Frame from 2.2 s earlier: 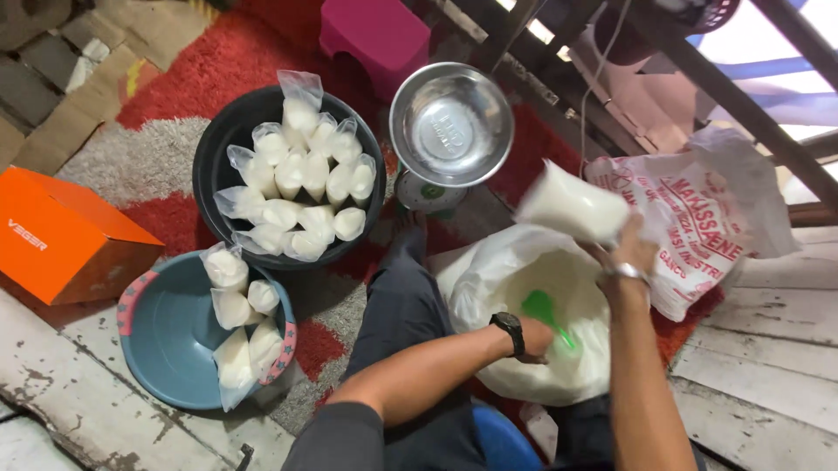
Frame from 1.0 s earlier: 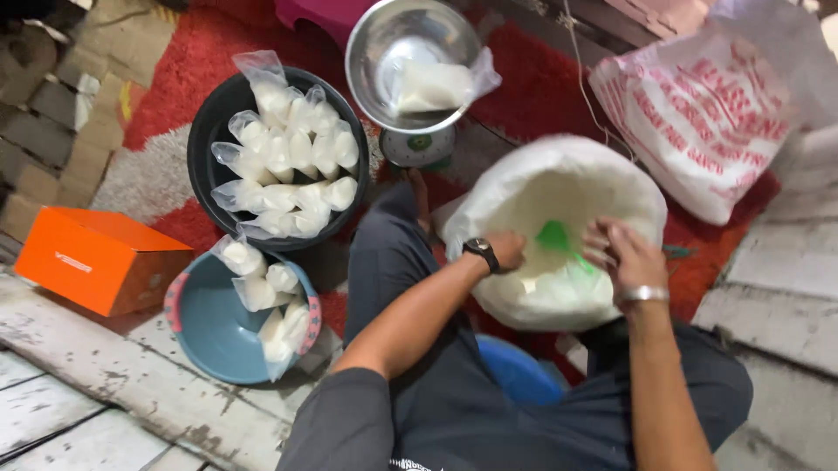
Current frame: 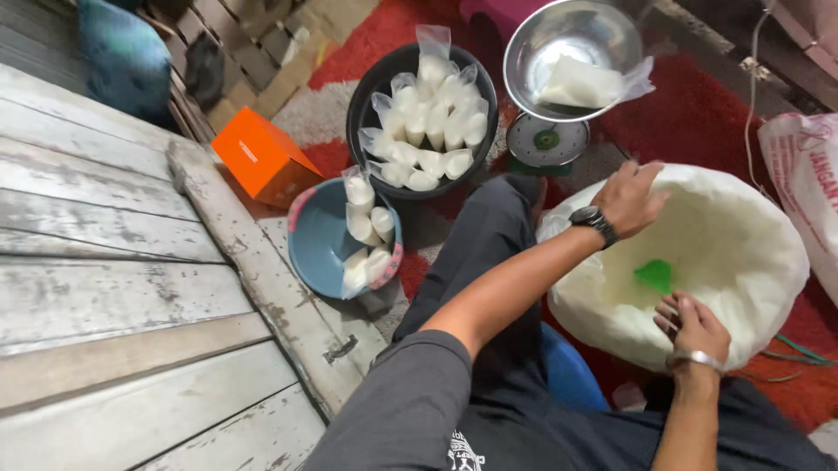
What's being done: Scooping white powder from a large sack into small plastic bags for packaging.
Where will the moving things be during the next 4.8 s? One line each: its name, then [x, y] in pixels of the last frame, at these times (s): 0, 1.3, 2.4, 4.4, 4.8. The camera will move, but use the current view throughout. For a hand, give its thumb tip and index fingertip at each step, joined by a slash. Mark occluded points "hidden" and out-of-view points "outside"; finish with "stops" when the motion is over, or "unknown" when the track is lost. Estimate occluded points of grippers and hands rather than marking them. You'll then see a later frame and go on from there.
small plastic bag filled with white powder: [589, 84] [395, 106] [339, 207] hidden hidden
left hand: [662, 194]/[662, 161] [369, 116]/[370, 121] [332, 218]/[331, 215] [392, 168]/[394, 164] [536, 212]/[550, 190]
right hand: [683, 299]/[675, 294] [713, 311]/[709, 309] unknown

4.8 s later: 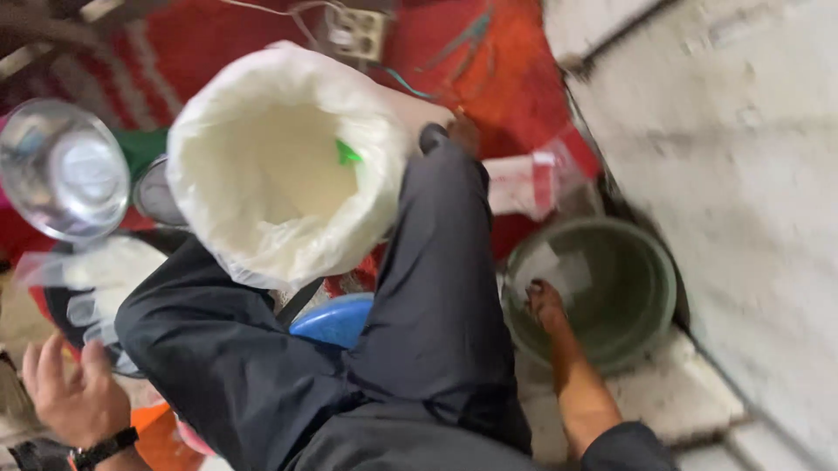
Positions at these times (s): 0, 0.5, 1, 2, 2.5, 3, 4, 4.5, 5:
clear empty plastic bag: [547, 271] [553, 273] [545, 268] [535, 197] [520, 93] [322, 84] [236, 180] [229, 158] [294, 137]
left hand: [96, 346]/[65, 332] [167, 312]/[135, 288] [217, 254]/[191, 219] [257, 184]/[258, 165] [97, 230]/[109, 232] [191, 163]/[122, 122] [180, 163]/[193, 157] [159, 152]/[155, 136] [280, 133]/[279, 114]
right hand: [531, 290]/[532, 283] [537, 276]/[556, 264] [543, 267]/[545, 276] unknown

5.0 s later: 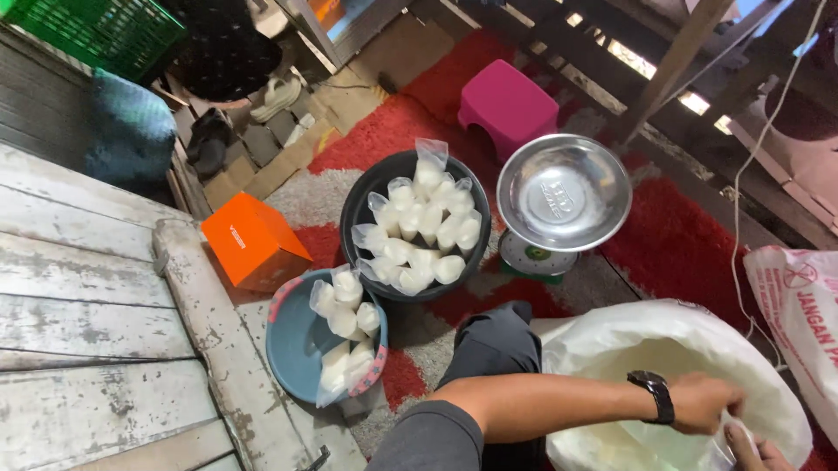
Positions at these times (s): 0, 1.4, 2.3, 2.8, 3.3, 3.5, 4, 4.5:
green plastic scoop: [663, 426] [663, 426] [663, 426] [645, 408] hidden hidden hidden [676, 436]
clear empty plastic bag: [724, 442] [685, 369] [706, 399] [683, 380] [679, 374] [681, 375] [675, 378] [672, 381]
left hand: [718, 422]/[733, 415] [659, 348]/[658, 352] [662, 378]/[671, 385] [650, 371]/[653, 373] [649, 361]/[652, 364] [645, 361]/[651, 363] [640, 365]/[649, 366] [640, 372]/[656, 367]

